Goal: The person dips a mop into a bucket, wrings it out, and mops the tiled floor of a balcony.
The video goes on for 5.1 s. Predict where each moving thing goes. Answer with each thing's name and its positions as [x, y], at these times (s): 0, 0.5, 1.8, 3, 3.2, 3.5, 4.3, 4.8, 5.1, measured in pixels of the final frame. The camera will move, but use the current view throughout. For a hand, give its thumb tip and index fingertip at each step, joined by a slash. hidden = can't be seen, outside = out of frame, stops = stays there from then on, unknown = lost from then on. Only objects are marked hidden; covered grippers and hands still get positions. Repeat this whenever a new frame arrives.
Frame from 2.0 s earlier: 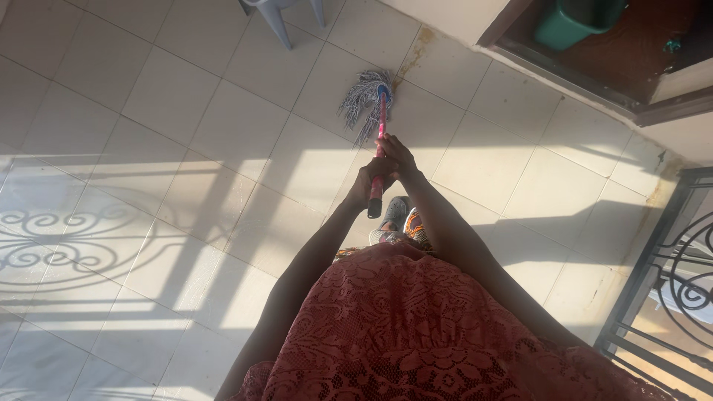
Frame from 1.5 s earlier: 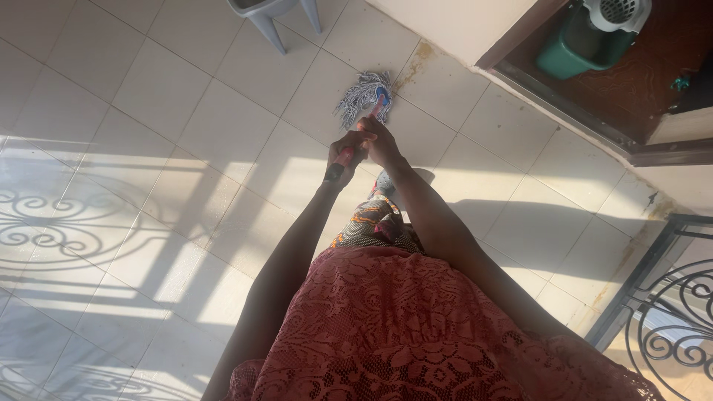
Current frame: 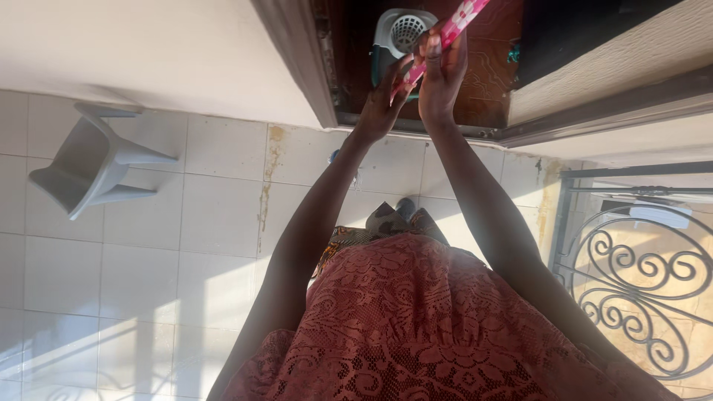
string mop with pink floral handle: [408, 80] outside outside outside outside outside outside outside outside
left hand: [405, 82]/[397, 51] outside outside outside outside outside outside outside outside
right hand: [434, 38]/[431, 34] outside outside [408, 10]/[391, 10] outside/[405, 0] [433, 8]/[420, 9] [441, 14]/[423, 16] [437, 13]/[415, 14] [421, 28]/[405, 26]

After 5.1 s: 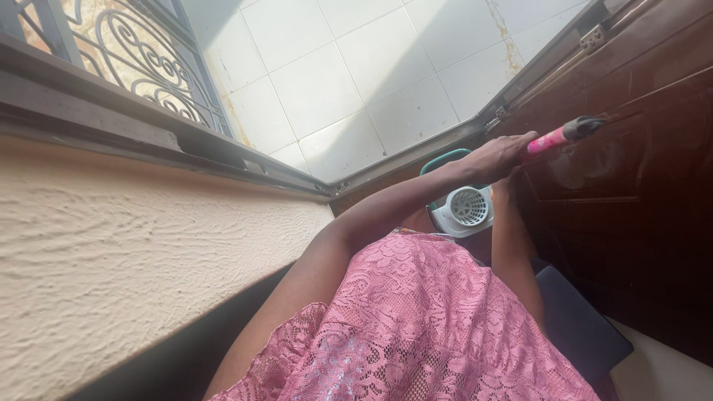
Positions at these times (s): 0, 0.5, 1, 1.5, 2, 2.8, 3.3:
string mop with pink floral handle: [501, 159] [503, 160] [511, 179] [502, 173] [498, 169] [509, 178] [520, 161]
left hand: [524, 159]/[535, 143] [527, 164]/[536, 142] [534, 183]/[548, 168] [524, 178]/[528, 165] [520, 174]/[523, 162] [525, 178]/[538, 167] [568, 149]/[580, 134]
right hand: [485, 142]/[502, 129] [499, 140]/[506, 133] [504, 179]/[512, 168] [492, 165]/[506, 156] [489, 161]/[505, 149] [498, 182]/[505, 172] [535, 152]/[544, 148]

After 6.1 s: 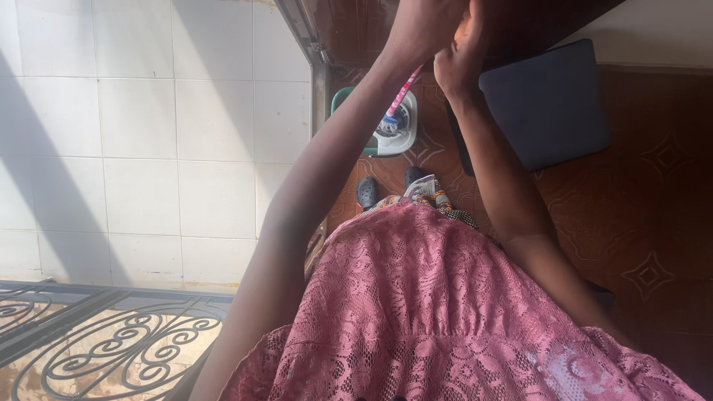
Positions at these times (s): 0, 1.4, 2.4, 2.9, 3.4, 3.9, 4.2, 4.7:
string mop with pink floral handle: [417, 74] [415, 50] [440, 46] [444, 48] [431, 47] [429, 59] [432, 64] [440, 71]
left hand: [463, 4]/[460, 12] outside/[440, 19] outside outside outside/[473, 19] [486, 22]/[479, 27] [495, 26]/[485, 30] [516, 29]/[496, 28]
right hand: [441, 21]/outside [411, 34]/[426, 9] [433, 19]/[428, 11] [415, 47]/[412, 49] [412, 45]/[409, 38] [418, 40]/[434, 20] [430, 34]/[440, 16] [431, 44]/[424, 32]

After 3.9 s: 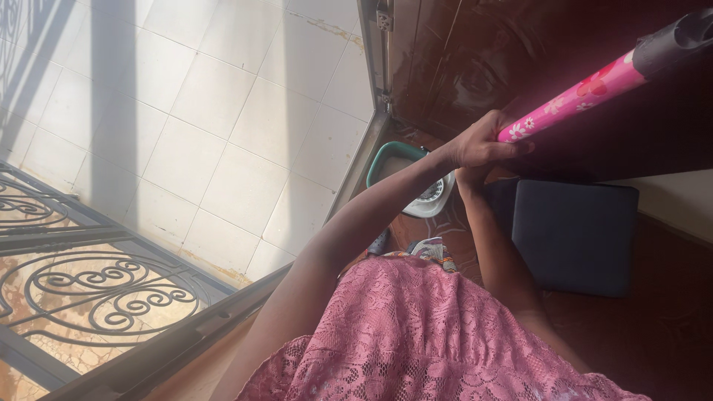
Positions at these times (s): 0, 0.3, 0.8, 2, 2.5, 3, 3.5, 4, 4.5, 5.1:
string mop with pink floral handle: [472, 154] [474, 159] [478, 168] [476, 149] [483, 149] [480, 151] [474, 156] [473, 152] [473, 153] [466, 155]
left hand: [528, 149]/[522, 149] [534, 156]/[525, 154] [552, 166]/[536, 156] [524, 143]/[507, 146] [561, 87]/[551, 75] [542, 128]/[541, 117] [537, 133]/[524, 125] [538, 138]/[524, 139] [533, 125]/[523, 114] [523, 134]/[503, 143]
right hand: [472, 133]/[492, 122] [484, 131]/[499, 121] [480, 142]/[479, 129] [484, 136]/[478, 134] [468, 117]/[483, 105] [466, 122]/[477, 105] [477, 146]/[459, 143] [477, 133]/[469, 133] [451, 146]/[444, 141] [458, 127]/[459, 117]

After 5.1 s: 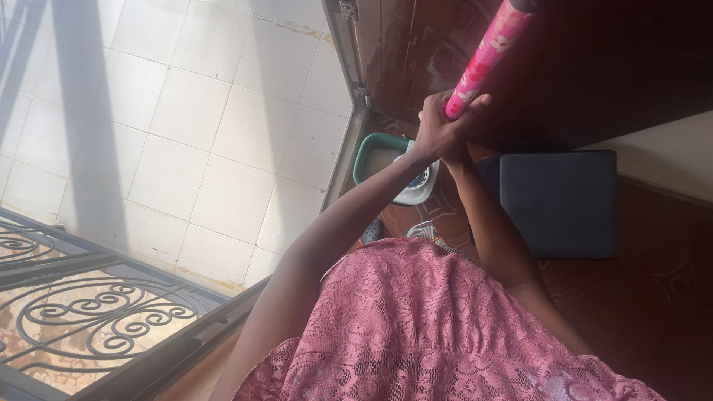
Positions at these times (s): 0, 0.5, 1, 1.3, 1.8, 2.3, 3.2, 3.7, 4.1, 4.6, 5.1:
string mop with pink floral handle: [441, 131] [452, 134] [454, 142] [455, 152] [447, 138] [436, 136] [343, 88] [214, 20] outside [187, 3] outside
left hand: [489, 100]/[473, 113] [500, 115]/[469, 126] [507, 128]/[489, 136] [506, 139]/[495, 135] [492, 118]/[474, 130] [477, 114]/[455, 126] [320, 41]/[329, 52] outside outside outside/[201, 1] outside
right hand: [432, 107]/[431, 97] [443, 118]/[451, 107] [459, 124]/[475, 115] [444, 138]/[457, 125] [444, 123]/[450, 106] [432, 118]/[446, 102] [353, 91]/[356, 98] [196, 6]/[217, 24] outside [192, 9]/[198, 14] outside

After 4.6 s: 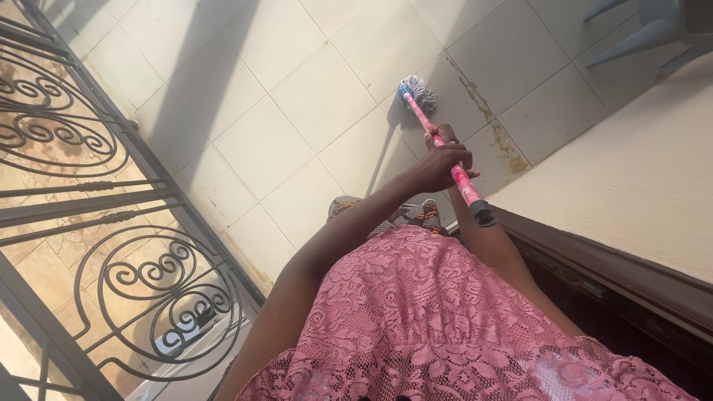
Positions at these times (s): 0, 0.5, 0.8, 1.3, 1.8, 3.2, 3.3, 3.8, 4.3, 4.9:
string mop with pink floral handle: [437, 138] [408, 63] [383, 25] [403, 8] outside [350, 10] [357, 16] outside outside outside
left hand: [475, 173]/[459, 168] [438, 57]/[426, 59] outside/[379, 10] outside outside [343, 18]/[343, 21] [351, 31]/[346, 34] outside/[332, 4] outside outside
right hand: [432, 132]/[430, 130] [391, 68]/[395, 57] [382, 36]/[389, 32] [400, 10]/[408, 10] outside [346, 23]/[354, 18] [350, 36]/[359, 31] [332, 6]/outside outside outside

